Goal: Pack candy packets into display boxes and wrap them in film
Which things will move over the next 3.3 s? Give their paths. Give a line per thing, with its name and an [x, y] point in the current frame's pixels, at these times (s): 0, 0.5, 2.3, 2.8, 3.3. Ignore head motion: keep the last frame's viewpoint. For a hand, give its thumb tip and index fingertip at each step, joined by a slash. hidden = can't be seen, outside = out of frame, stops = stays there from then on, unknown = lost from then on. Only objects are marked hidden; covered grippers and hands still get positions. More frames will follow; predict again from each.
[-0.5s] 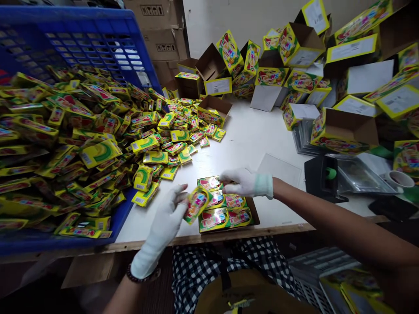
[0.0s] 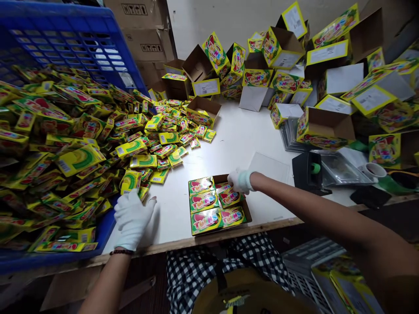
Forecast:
yellow-green candy packet: [141, 195] [137, 204] [227, 198] [226, 200] hidden
yellow-green candy packet: [130, 181] [130, 181] hidden [182, 190] [235, 209]
yellow-green candy packet: hidden hidden hidden [130, 195] [143, 190]
left hand: [155, 196]/[137, 190] [146, 207]/[139, 206] unknown
right hand: [237, 193]/[234, 191] [227, 204]/[224, 196] [229, 195]/[223, 192] [220, 192]/[216, 191] [242, 204]/[244, 203]

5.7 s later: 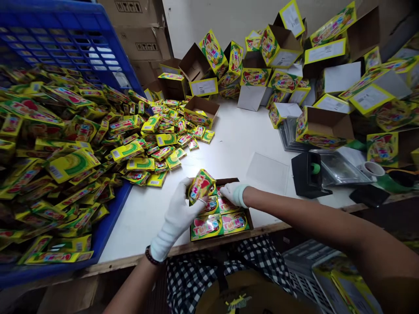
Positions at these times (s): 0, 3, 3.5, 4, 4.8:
yellow-green candy packet: [202, 187] [225, 190] stops
yellow-green candy packet: [137, 178] [231, 209] [227, 206] [228, 205] hidden
yellow-green candy packet: hidden [141, 183] [144, 180] [152, 194] [234, 203]
left hand: [205, 196]/[197, 181] [172, 187]/[166, 182] [154, 180]/[140, 176] [145, 203]/[157, 195] [178, 195]/[172, 188]
right hand: [231, 202]/[223, 195] [244, 215]/[238, 212] [238, 220]/[231, 212] [237, 222]/[239, 221] [240, 194]/[234, 190]

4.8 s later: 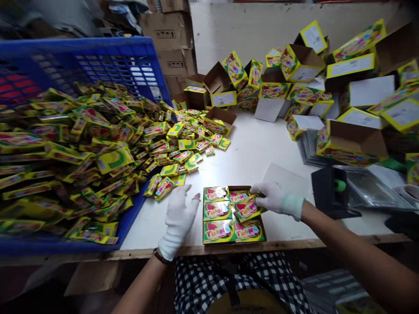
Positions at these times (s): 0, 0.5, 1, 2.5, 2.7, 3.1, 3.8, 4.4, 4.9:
yellow-green candy packet: [164, 188] [166, 183] [193, 193] [235, 193] stops
yellow-green candy packet: [153, 185] [153, 185] [153, 185] [153, 185] [153, 185] [153, 185] [153, 185] [160, 174] [249, 222]
left hand: [195, 194]/[190, 187] [170, 191]/[160, 180] [199, 189]/[194, 194] [231, 205]/[233, 196] [234, 205]/[236, 193] [253, 210]/[255, 197] [230, 205]/[232, 190] [175, 163]/[172, 161] [190, 187]/[182, 177]
right hand: [254, 200]/[248, 196] [244, 210]/[247, 208] [248, 220]/[242, 206] [243, 191]/[241, 189] [247, 197]/[245, 183] [250, 207]/[250, 188] [237, 207]/[235, 188] [232, 202]/[230, 186] [242, 212]/[240, 216]

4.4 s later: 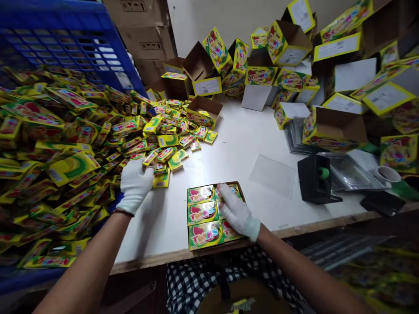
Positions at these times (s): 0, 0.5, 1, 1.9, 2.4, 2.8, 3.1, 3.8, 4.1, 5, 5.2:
yellow-green candy packet: [139, 179] [239, 224] [231, 231] stops
yellow-green candy packet: hidden [137, 192] [139, 186] [228, 210] stops
yellow-green candy packet: hidden hidden [150, 179] [166, 185] [194, 182] [220, 180] [224, 192] hidden hidden [226, 190] [226, 190]
left hand: [155, 165]/[153, 162] [173, 192]/[164, 181] [147, 191]/[140, 190] [172, 189]/[166, 181] unknown
right hand: [220, 205]/[219, 187] [231, 214]/[229, 218] [227, 218]/[228, 220] [231, 196]/[230, 200] [231, 200]/[227, 194] [223, 180]/[217, 174] [222, 187]/[217, 186] [225, 182]/[226, 165] [226, 180]/[227, 166] [279, 181]/[281, 174] [279, 169]/[285, 160]

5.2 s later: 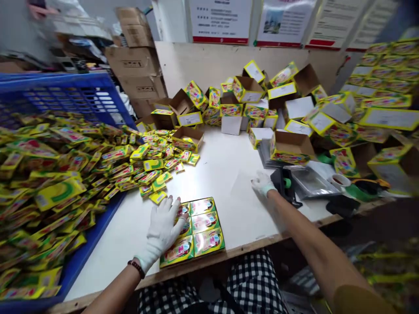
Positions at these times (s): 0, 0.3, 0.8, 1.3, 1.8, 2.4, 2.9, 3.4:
clear plastic film cover: [249, 190] [246, 198] [193, 198] [196, 230] [194, 230] [193, 228] stops
left hand: [187, 214]/[183, 200] [185, 218]/[179, 204] [162, 189]/[172, 188] [168, 206]/[170, 210] [192, 209]/[196, 206] [216, 212]/[218, 200] [216, 211]/[219, 199] [221, 215]/[220, 201]
right hand: [253, 183]/[257, 174] [250, 188]/[253, 187] [214, 198]/[212, 197] [186, 202]/[190, 207] [209, 198]/[206, 201] [224, 242]/[224, 228] [221, 240]/[223, 231] [227, 236]/[228, 240]

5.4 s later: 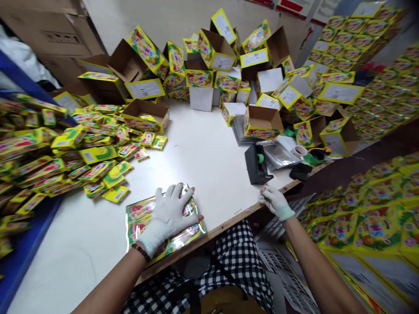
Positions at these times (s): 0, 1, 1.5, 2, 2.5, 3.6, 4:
yellow candy display box: [164, 222] [163, 225] [184, 183] [183, 183] [185, 184] [182, 185] [182, 189]
clear plastic film cover: [164, 221] [163, 223] [184, 180] [183, 181] [185, 181] [182, 182] [182, 187]
strip of clear tape: [261, 192] [212, 212] hidden hidden hidden hidden hidden
strip of clear tape: hidden hidden [265, 170] [266, 184] [220, 202] [193, 163] hidden
left hand: [200, 215]/[193, 189] [172, 260]/[190, 238] [192, 205]/[199, 197] [185, 209]/[194, 207] [182, 211]/[191, 199] [156, 190]/[158, 186] [163, 221]/[168, 208]
right hand: [259, 188]/[261, 191] [211, 210]/[214, 208] [266, 168]/[265, 173] [266, 182]/[264, 185] [221, 199]/[221, 202] [191, 170]/[191, 161] [190, 215]/[181, 204]

